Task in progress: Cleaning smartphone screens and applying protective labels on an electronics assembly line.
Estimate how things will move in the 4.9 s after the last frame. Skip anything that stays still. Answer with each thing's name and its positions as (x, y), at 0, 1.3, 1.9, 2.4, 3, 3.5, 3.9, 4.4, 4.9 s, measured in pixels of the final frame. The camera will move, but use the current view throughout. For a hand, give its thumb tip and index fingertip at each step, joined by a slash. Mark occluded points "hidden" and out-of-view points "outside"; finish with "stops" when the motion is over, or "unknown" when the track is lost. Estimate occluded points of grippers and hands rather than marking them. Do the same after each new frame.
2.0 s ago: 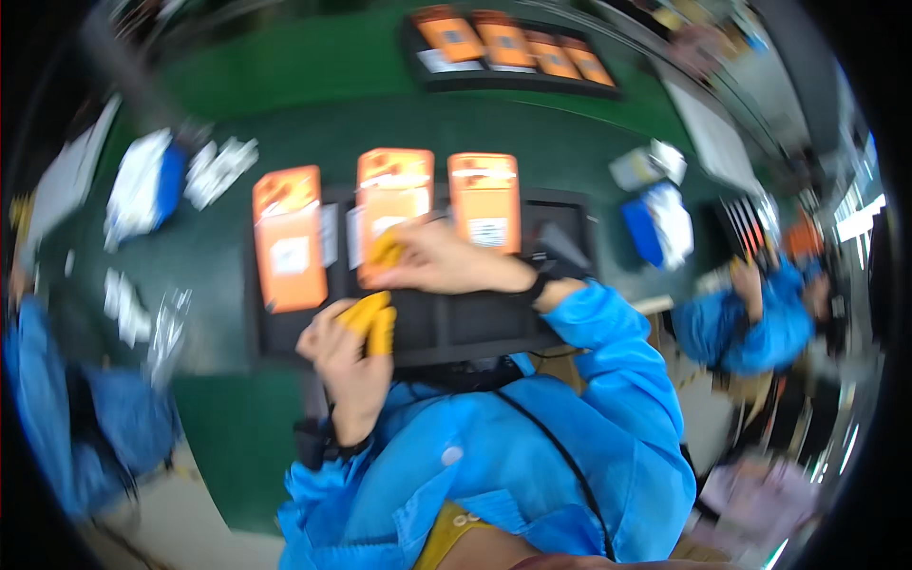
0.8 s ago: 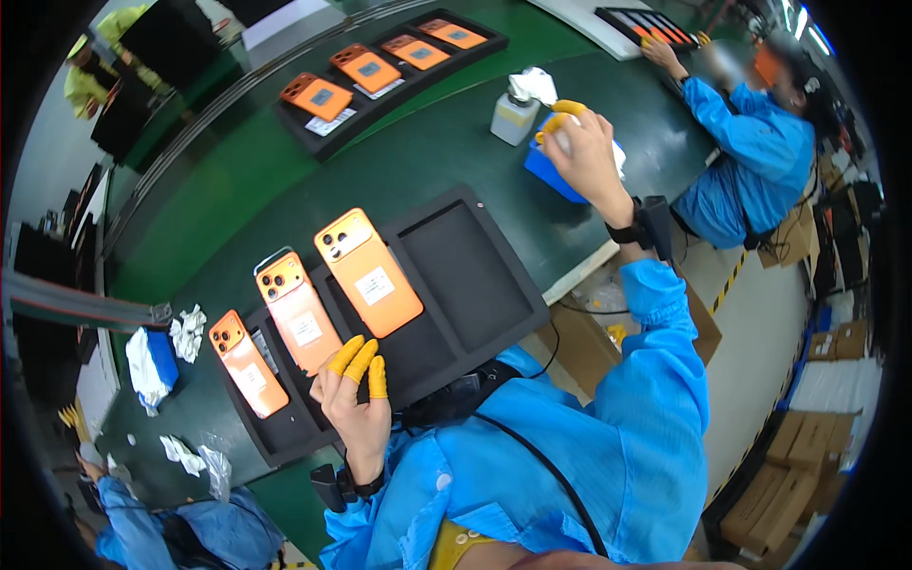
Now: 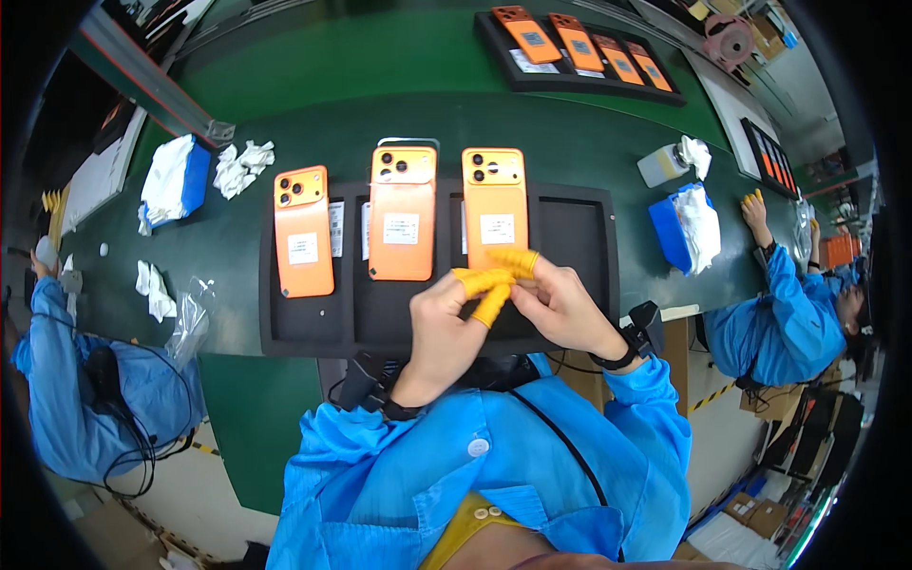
clear protective film: (403, 207) (403, 207) (400, 211) (399, 205) (326, 200) (307, 228) (302, 225) (867, 339) (626, 359)
clear protective film: (304, 235) (304, 235) (304, 235) (304, 235) (304, 235) (304, 235) (305, 241) (867, 339) (626, 359)
left hand: (497, 292)/(499, 273) (335, 312)/(330, 296) (412, 313)/(399, 300) (419, 315)/(412, 309) (395, 324)/(386, 314) (347, 334)/(335, 331) (341, 323)/(331, 311) (325, 320)/(318, 299) (456, 357)/(464, 341)
right hand: (512, 282)/(499, 261) (405, 287)/(408, 276) (413, 242)/(407, 245) (393, 259)/(415, 242) (339, 263)/(345, 242) (299, 288)/(311, 279) (319, 251)/(326, 265) (839, 366)/(837, 354) (649, 367)/(651, 365)

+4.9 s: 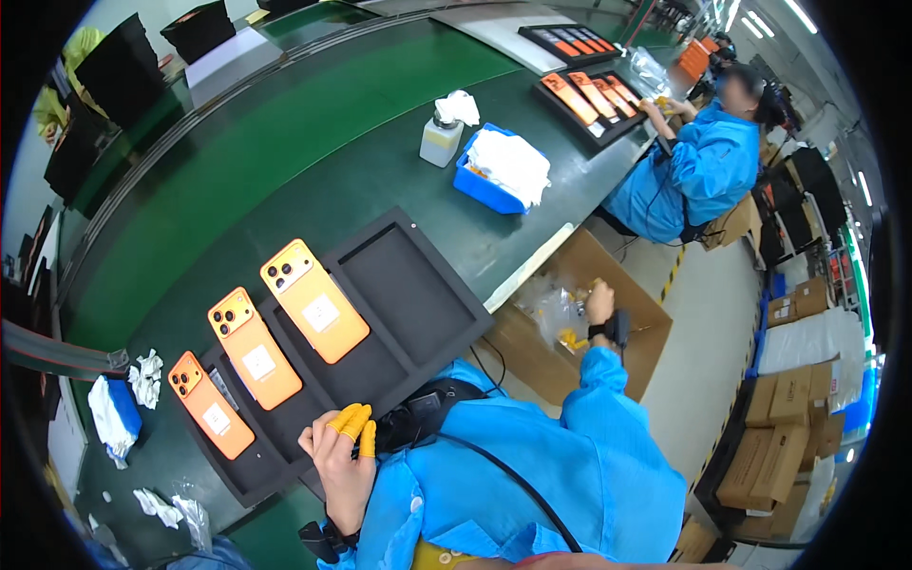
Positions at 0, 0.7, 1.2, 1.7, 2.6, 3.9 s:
cardboard waste box: (573, 321) (573, 321) (573, 321) (573, 321) (573, 321) (549, 341)
left hand: (368, 429)/(361, 414) (372, 418)/(357, 396) (377, 418)/(353, 397) (370, 421)/(345, 405) (330, 454)/(287, 422) (364, 411)/(338, 394)
right hand: (585, 290)/(587, 287) (537, 341)/(543, 342) (507, 344)/(509, 332) (542, 329)/(544, 328) (508, 344)/(507, 344) (488, 349)/(493, 338)

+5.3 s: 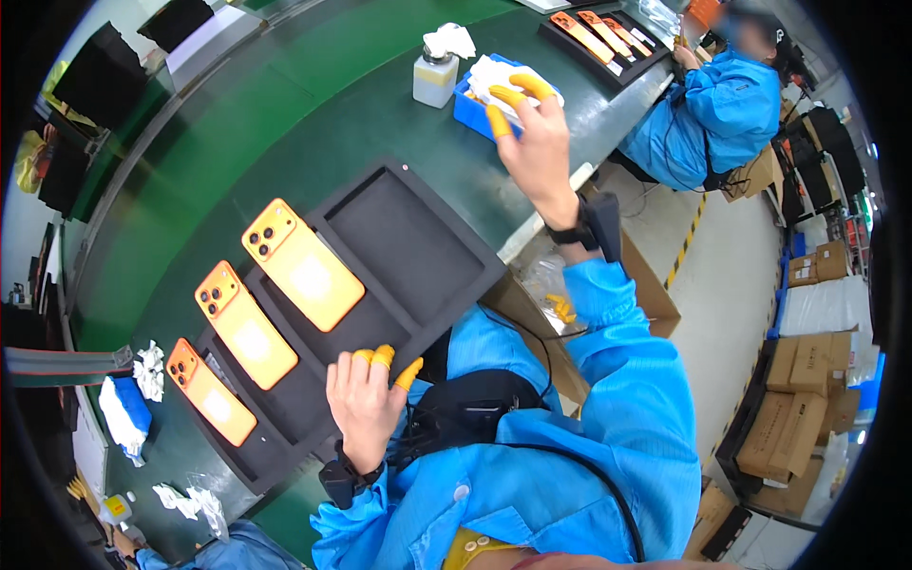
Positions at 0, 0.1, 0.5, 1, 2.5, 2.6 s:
left hand: (407, 372)/(384, 358) (415, 374)/(397, 354) (458, 422)/(460, 406) (470, 395)/(477, 360) (681, 365)/(665, 341) (682, 364)/(666, 340)
right hand: (496, 115)/(500, 97) (534, 150)/(537, 130) (554, 297)/(557, 283) (512, 270)/(511, 267) (551, 296)/(551, 295) (554, 295)/(553, 294)

